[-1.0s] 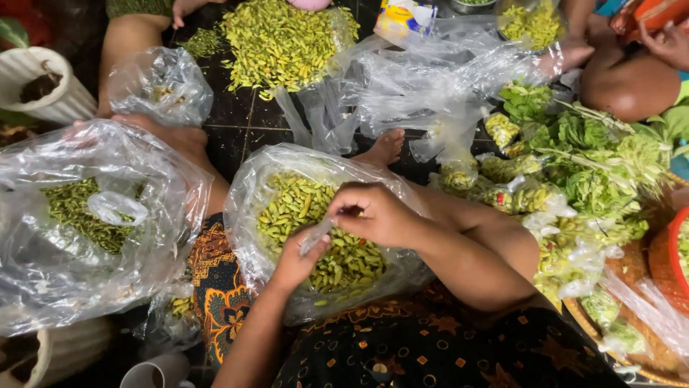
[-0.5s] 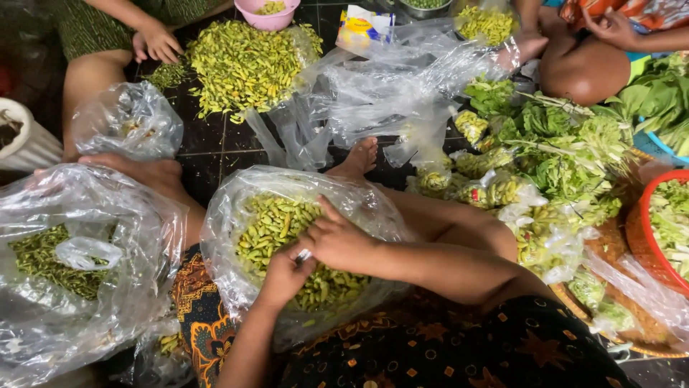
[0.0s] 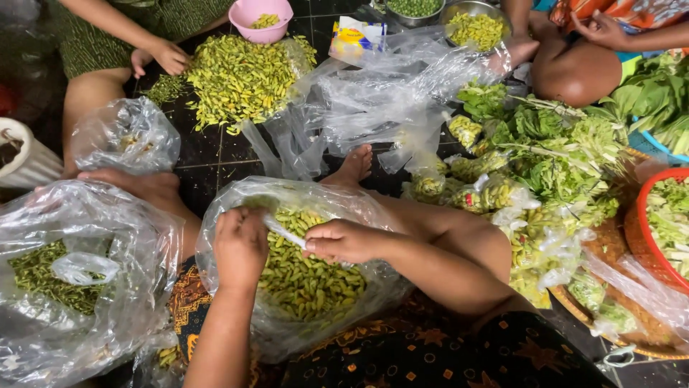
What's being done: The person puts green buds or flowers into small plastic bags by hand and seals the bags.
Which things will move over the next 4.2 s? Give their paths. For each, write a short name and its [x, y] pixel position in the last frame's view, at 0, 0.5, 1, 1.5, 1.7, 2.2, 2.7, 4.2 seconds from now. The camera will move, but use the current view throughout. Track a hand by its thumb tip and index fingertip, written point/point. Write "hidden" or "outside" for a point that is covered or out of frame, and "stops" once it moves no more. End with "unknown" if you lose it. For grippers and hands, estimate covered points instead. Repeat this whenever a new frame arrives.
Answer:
small plastic bag filled with green buds: [306, 247] [307, 263] [292, 264] [298, 273] [303, 282] [301, 274] [309, 295] hidden
left hand: [258, 217]/[264, 215] [295, 253]/[293, 247] [286, 264]/[293, 264] [297, 271]/[296, 265] [297, 280]/[299, 275] [297, 270]/[301, 268] [287, 266]/[296, 249] [308, 288]/[307, 273]
right hand: [311, 247]/[302, 253] [306, 247]/[307, 243] [291, 273]/[286, 265] [300, 261]/[297, 254] [300, 267]/[294, 263] [300, 261]/[295, 254] [298, 268]/[292, 265] [295, 189]/[293, 178]

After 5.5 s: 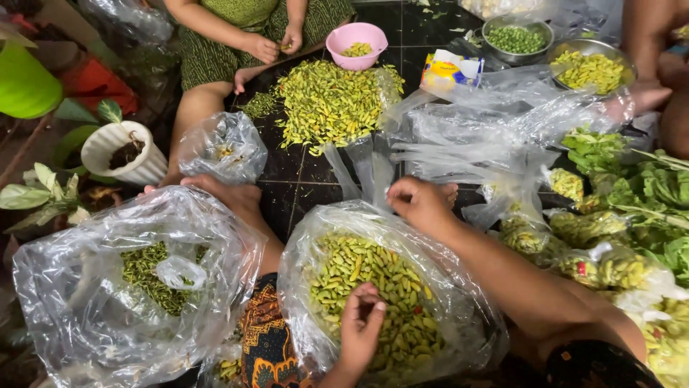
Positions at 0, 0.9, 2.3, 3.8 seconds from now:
small empty clear plastic bag: [379, 178] [327, 277] [361, 294] [377, 291]
left hand: [384, 305]/[376, 284] [385, 314]/[387, 310] [347, 296]/[356, 289] [386, 328]/[359, 277]
right hand: [391, 201]/[392, 198] [397, 283]/[386, 283] [379, 316]/[373, 302] [387, 307]/[378, 294]

